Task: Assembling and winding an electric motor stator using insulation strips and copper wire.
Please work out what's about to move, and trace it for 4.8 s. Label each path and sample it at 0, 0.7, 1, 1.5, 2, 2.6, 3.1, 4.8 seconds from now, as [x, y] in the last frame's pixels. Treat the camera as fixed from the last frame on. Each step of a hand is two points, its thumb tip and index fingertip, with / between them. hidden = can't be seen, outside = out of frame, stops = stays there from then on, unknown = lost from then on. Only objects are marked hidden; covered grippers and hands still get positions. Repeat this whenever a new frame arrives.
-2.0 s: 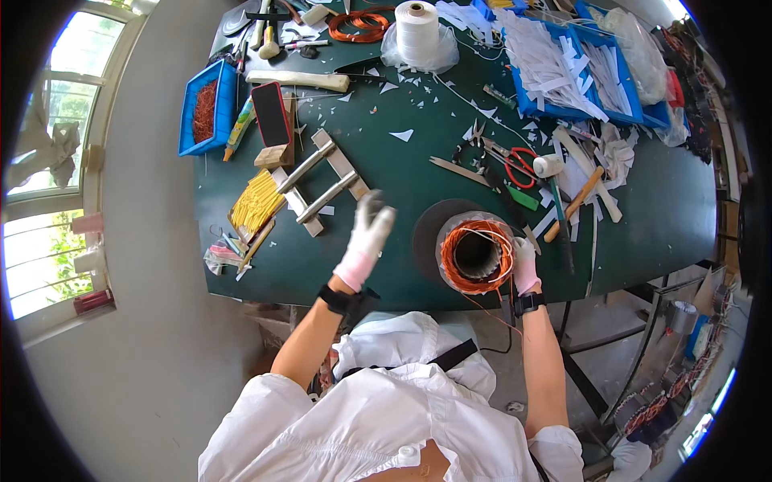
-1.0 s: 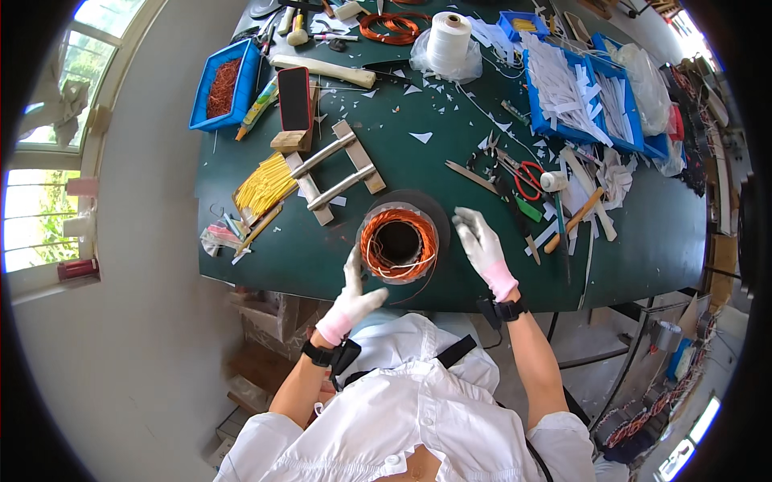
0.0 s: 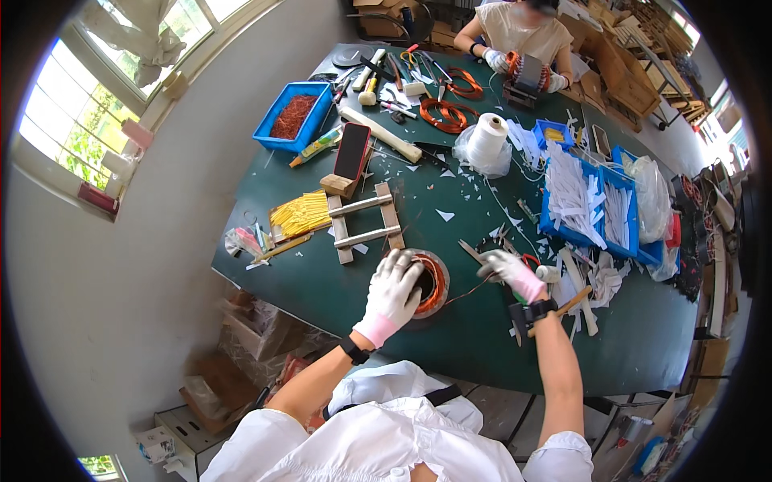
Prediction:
motor stator with copper windings: [417, 283] [431, 308] [429, 296] [425, 288] [429, 277] [427, 293] [430, 298] [422, 290]
long pale wooden stick: [381, 133] [373, 132] [419, 145] [456, 278] [445, 261] [567, 194] [429, 283] [435, 255]
left hand: [416, 289]/[419, 270] [429, 303]/[445, 285] [435, 269]/[440, 267] [407, 298]/[380, 275] [412, 289]/[393, 266] [410, 298]/[391, 275] [414, 295]/[409, 267] [404, 291]/[380, 270]
right hand: [491, 255]/[482, 256] [402, 162]/[403, 141] [441, 169]/[447, 168] [495, 323]/[507, 297] [508, 288]/[517, 272] [543, 247]/[552, 238] [488, 309]/[503, 290] [479, 299]/[497, 279]

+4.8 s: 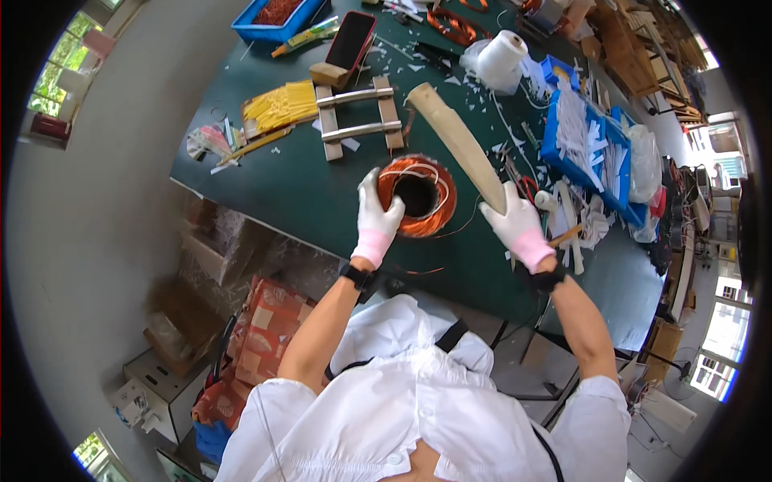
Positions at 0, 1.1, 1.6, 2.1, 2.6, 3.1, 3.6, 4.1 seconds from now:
long pale wooden stick: [461, 145] [588, 148] [477, 188] [462, 197] stops
white mallet with green handle: [545, 208] [545, 208] [545, 208] [560, 207] [458, 137] [525, 80] [440, 186] [472, 110]
left hand: [396, 196]/[368, 170] [394, 201]/[362, 182] [393, 194]/[395, 160] [398, 204]/[401, 176] [388, 201]/[395, 174] [391, 184]/[406, 167] [392, 185]/[395, 157] [386, 198]/[380, 169]
right hand: [484, 208]/[503, 190] [509, 209]/[522, 193] [474, 238]/[485, 231] [558, 252]/[559, 252] [516, 183]/[520, 186] [523, 151]/[527, 168] [484, 233]/[495, 241] [535, 167]/[535, 179]

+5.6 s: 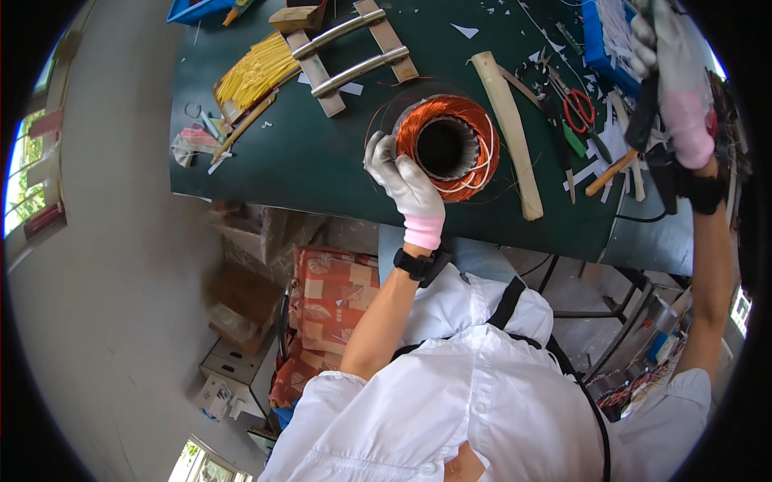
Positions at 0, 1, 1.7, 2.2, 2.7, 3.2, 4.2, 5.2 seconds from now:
motor stator with copper windings: [445, 146] [456, 144] [458, 136] [457, 143] [438, 150] [459, 144] stops
white mallet with green handle: hidden [505, 124] [499, 173] [522, 84] [583, 70] [638, 63] [512, 87] [555, 159]
left hand: [400, 159]/[389, 136] [402, 152]/[387, 127] [413, 144]/[395, 117] [403, 153]/[388, 131] [402, 169]/[382, 144] [415, 151]/[396, 125] [412, 152]/[394, 124] [404, 136]/[394, 118]
right hand: [652, 23]/[637, 27] [563, 162]/[569, 180] [573, 137]/[571, 159] [577, 146]/[586, 163] [607, 51]/[607, 72] [630, 106]/[621, 110] [580, 139]/[594, 158] [567, 201]/[574, 194]

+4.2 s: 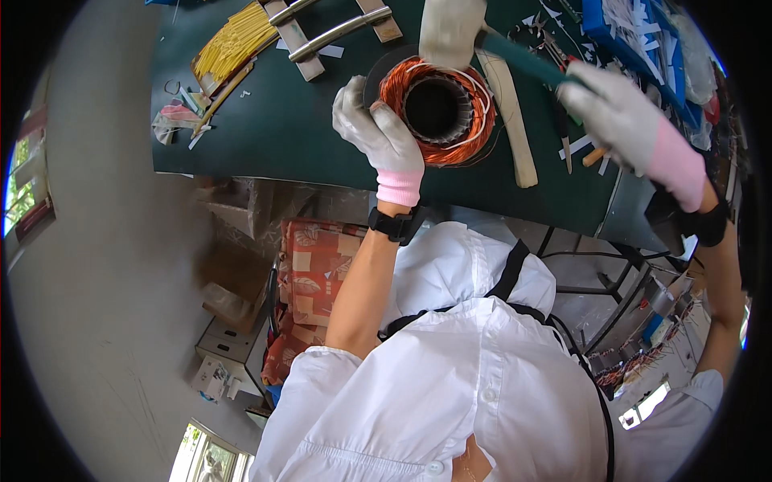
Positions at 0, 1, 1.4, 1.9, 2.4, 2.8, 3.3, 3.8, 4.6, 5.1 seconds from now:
motor stator with copper windings: [437, 111] [438, 109] [432, 92] [431, 74] [429, 93] [428, 90] [424, 85] [428, 97] [412, 92] [412, 100]
long pale wooden stick: [507, 102] [507, 102] [507, 102] [507, 102] [507, 102] [507, 102] [507, 102] [507, 102] [478, 94] [482, 134]
white mallet with green handle: [492, 43] [544, 123] [553, 126] stops
left hand: [387, 114]/[367, 87] [380, 100]/[370, 83] [383, 56]/[388, 48] [230, 110]/[233, 77] [402, 64]/[404, 37] [397, 33]/[420, 36] [335, 116]/[354, 103] [377, 111]/[386, 117] [417, 114]/[429, 101] [431, 77]/[442, 52]
right hand: [569, 96]/[585, 117] [558, 167]/[565, 160] [538, 136]/[534, 130] [622, 172]/[609, 172] [466, 61]/[454, 47] [518, 140]/[492, 141] [484, 65]/[472, 66] [417, 103]/[419, 101] [473, 124]/[495, 111] [477, 146]/[461, 161]

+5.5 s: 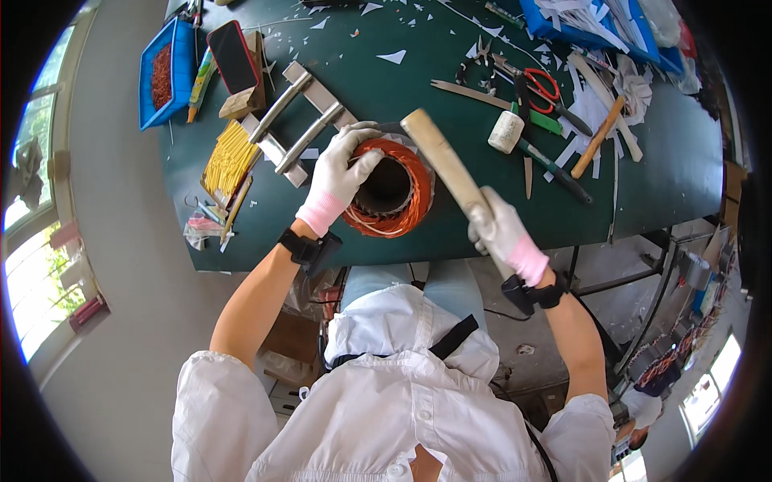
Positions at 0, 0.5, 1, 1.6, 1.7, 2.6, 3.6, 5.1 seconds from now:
motor stator with copper windings: [386, 186] [385, 185] [396, 183] [401, 179] [397, 182] [402, 171] [412, 169] [395, 180]
long pale wooden stick: [460, 187] [455, 224] [472, 221] [465, 230] [472, 218] [481, 206] [463, 148] [481, 185]
left hand: [378, 155]/[376, 136] [354, 165]/[348, 155] [351, 182]/[340, 173] [371, 157]/[374, 145] [358, 162]/[363, 152] [350, 152]/[363, 139] [386, 171]/[379, 124] [369, 170]/[371, 140]
right hand: [468, 202]/[472, 211] [452, 220]/[454, 227] [467, 212]/[466, 216] [493, 204]/[485, 213] [469, 213]/[474, 215] [481, 199]/[486, 203] [487, 171]/[512, 138] [482, 186]/[486, 182]

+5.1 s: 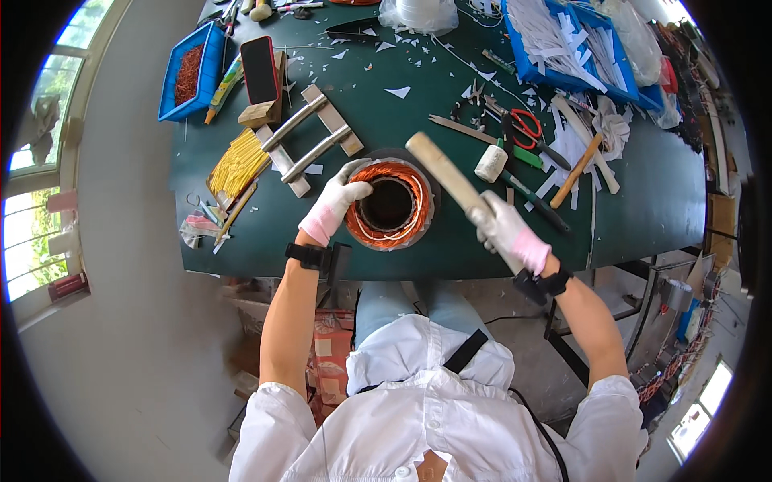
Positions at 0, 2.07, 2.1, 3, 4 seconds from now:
long pale wooden stick: [466, 200] [489, 212] [462, 217] [485, 181] [440, 246]
left hand: [367, 188]/[370, 164] [370, 190]/[352, 163] [368, 192]/[351, 167] [355, 190]/[348, 165] [380, 217]/[354, 188]
right hand: [467, 207]/[471, 207] [464, 235]/[488, 221] [454, 237]/[478, 222] [485, 197]/[501, 177] [449, 270]/[465, 235]

